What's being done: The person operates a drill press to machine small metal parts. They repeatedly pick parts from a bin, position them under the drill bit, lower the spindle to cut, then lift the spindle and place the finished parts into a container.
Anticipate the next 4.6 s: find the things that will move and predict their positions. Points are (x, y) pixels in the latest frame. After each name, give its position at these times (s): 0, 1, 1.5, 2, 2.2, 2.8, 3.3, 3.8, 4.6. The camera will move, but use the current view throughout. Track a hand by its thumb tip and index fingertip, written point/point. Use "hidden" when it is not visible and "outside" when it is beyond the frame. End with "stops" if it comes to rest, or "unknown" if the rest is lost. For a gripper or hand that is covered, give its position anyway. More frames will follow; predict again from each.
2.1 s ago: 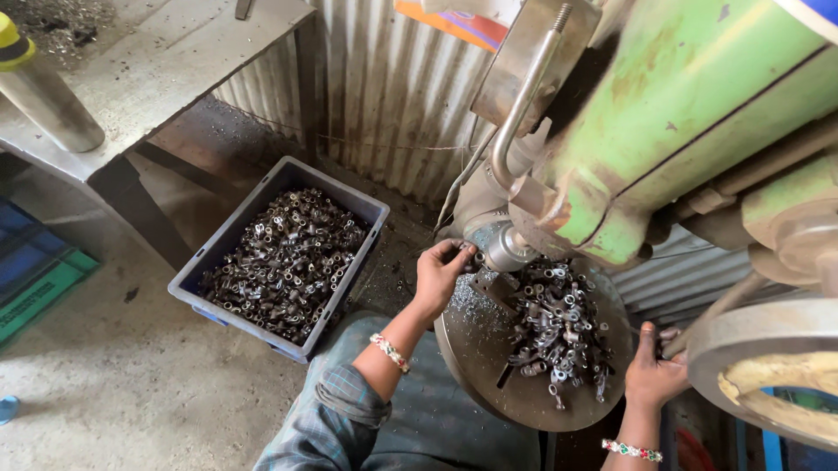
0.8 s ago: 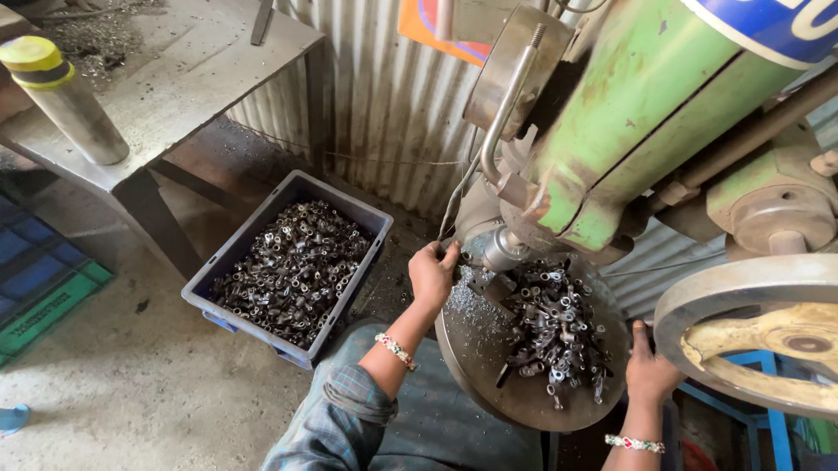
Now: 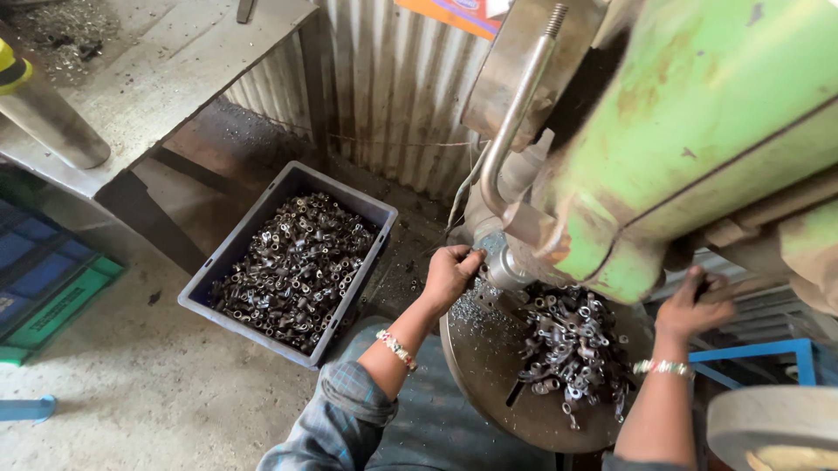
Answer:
drill press feed lever: (736, 289) hidden hidden hidden hidden (706, 337) (700, 347) (706, 349) (756, 277)
small metal ring-ended part: (479, 268) (465, 260) (467, 255) (373, 274) hidden hidden hidden hidden hidden
small metal ring-ended part: hidden hidden hidden hidden hidden hidden (436, 273) (469, 257) (485, 266)
left hand: (486, 251)/(484, 266) (457, 240)/(459, 254) (451, 231)/(443, 250) (368, 260)/(375, 260) (505, 350)/(505, 331) (529, 359)/(539, 338) (461, 275)/(429, 259) (470, 258)/(468, 247) (484, 258)/(486, 256)
right hand: (700, 250)/(697, 274) (656, 344)/(673, 342) (652, 337)/(674, 326) (655, 332)/(690, 324) (660, 336)/(710, 332) (665, 323)/(689, 333) (663, 320)/(683, 338) (668, 328)/(689, 345) (713, 240)/(736, 242)

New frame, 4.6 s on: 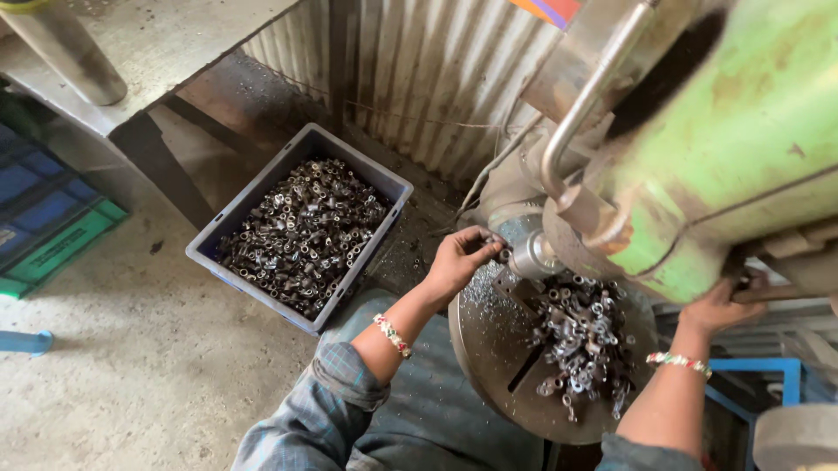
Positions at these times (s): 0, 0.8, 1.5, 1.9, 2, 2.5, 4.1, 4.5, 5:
drill press feed lever: (773, 294) (766, 315) (759, 334) (765, 344) (766, 346) hidden hidden hidden hidden
small metal ring-ended part: (500, 253) (485, 242) (495, 247) (497, 258) (497, 259) (503, 254) hidden hidden hidden
left hand: (501, 244)/(503, 242) (484, 223)/(472, 238) (496, 228)/(481, 231) (499, 242)/(491, 252) (498, 244)/(495, 256) (515, 231)/(507, 227) (489, 274)/(465, 241) (492, 320)/(479, 307) (529, 330)/(520, 309)
right hand: (735, 252)/(757, 257) (689, 332)/(690, 332) (689, 324)/(680, 340) (690, 326)/(683, 346) (689, 329)/(683, 347) (748, 220)/(736, 234) (677, 330)/(711, 330) (675, 306)/(701, 307) (662, 307)/(716, 302)

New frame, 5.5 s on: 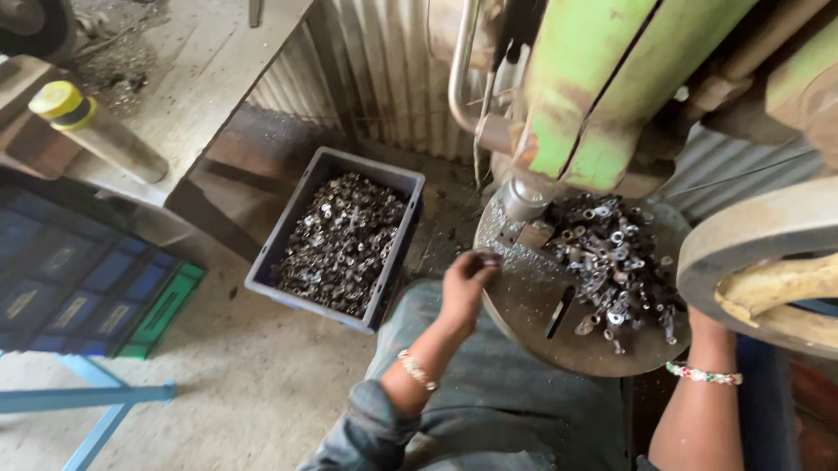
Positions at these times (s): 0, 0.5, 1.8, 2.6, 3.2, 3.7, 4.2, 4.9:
small metal ring-ended part: (488, 260) (499, 215) (468, 195) (492, 206) (512, 219) (510, 204) (396, 191) hidden
left hand: (494, 267)/(492, 249) (494, 218)/(497, 208) (467, 191)/(471, 191) (495, 190)/(490, 202) (514, 208)/(517, 216) (499, 191)/(498, 194) (389, 208)/(412, 204) (605, 326)/(587, 295)
right hand: (699, 249)/(735, 224) (707, 237)/(721, 230) (723, 221)/(751, 219) (731, 251)/(757, 235) (750, 143)/(766, 154) (716, 233)/(731, 239) (715, 243)/(754, 242) (709, 245)/(763, 239)

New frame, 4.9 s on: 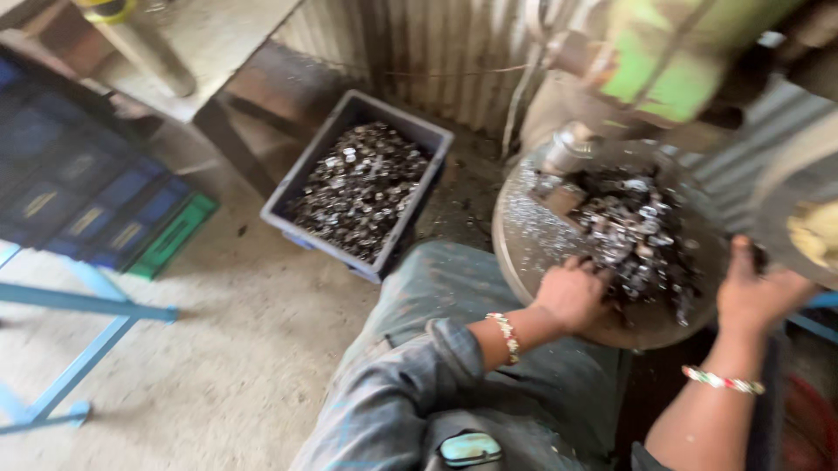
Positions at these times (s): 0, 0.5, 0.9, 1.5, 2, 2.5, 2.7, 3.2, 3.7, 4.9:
small metal ring-ended part: hidden (527, 228) (529, 187) (539, 177) (544, 183) (541, 180) (538, 170) (520, 165) (519, 181) (543, 177)
left hand: (615, 307)/(602, 275) (530, 226)/(535, 221) (521, 188)/(531, 170) (533, 180)/(538, 172) (539, 179)/(545, 167) (539, 175)/(544, 171) (536, 160)/(539, 156) (516, 142)/(520, 141) (519, 153)/(516, 169) (547, 162)/(549, 176)
right hand: (738, 241)/(796, 240) (750, 250)/(758, 264) (758, 245)/(782, 259) (760, 252)/(788, 262) (779, 215)/(794, 233) (827, 105)/(833, 122) (769, 220)/(785, 228) (737, 247)/(804, 234) (741, 235)/(781, 239) outside

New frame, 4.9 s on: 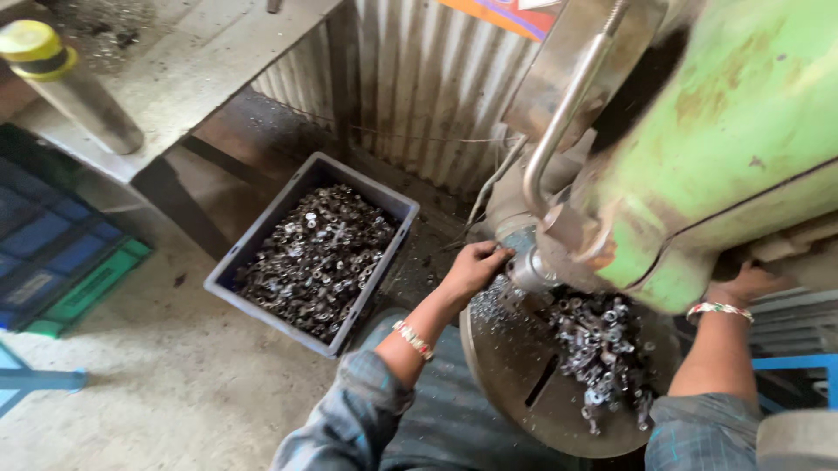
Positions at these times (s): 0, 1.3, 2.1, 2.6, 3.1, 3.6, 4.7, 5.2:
small metal ring-ended part: hidden hidden hidden hidden (463, 271) (503, 255) (502, 257) (495, 242)
left hand: (512, 246)/(513, 259) (448, 326)/(456, 329) (547, 422)/(571, 410) (569, 406)/(583, 401) (479, 266)/(476, 259) (502, 251)/(500, 247) (505, 244)/(500, 250) (503, 221)/(501, 227)
right hand: (816, 244)/(796, 199) (670, 322)/(675, 319) (647, 328)/(722, 329) (672, 336)/(680, 334) (681, 333)/(733, 331) (695, 339)/(738, 344) (743, 233)/(769, 239) (683, 326)/(719, 318)

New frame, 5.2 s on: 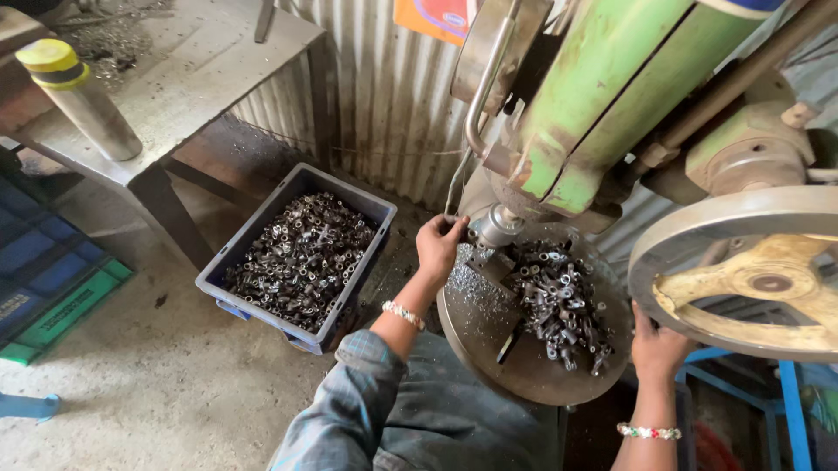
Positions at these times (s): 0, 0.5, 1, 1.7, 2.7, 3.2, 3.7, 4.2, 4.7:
small metal ring-ended part: (465, 233) (463, 233) (447, 229) (459, 237) (477, 247) (469, 240) (343, 221) hidden hidden
left hand: (470, 213)/(469, 219) (469, 211)/(471, 209) (444, 208)/(448, 214) (466, 221)/(459, 233) (479, 228)/(478, 239) (460, 226)/(461, 237) (369, 226)/(386, 227) (474, 321)/(472, 316) (551, 382)/(568, 357)

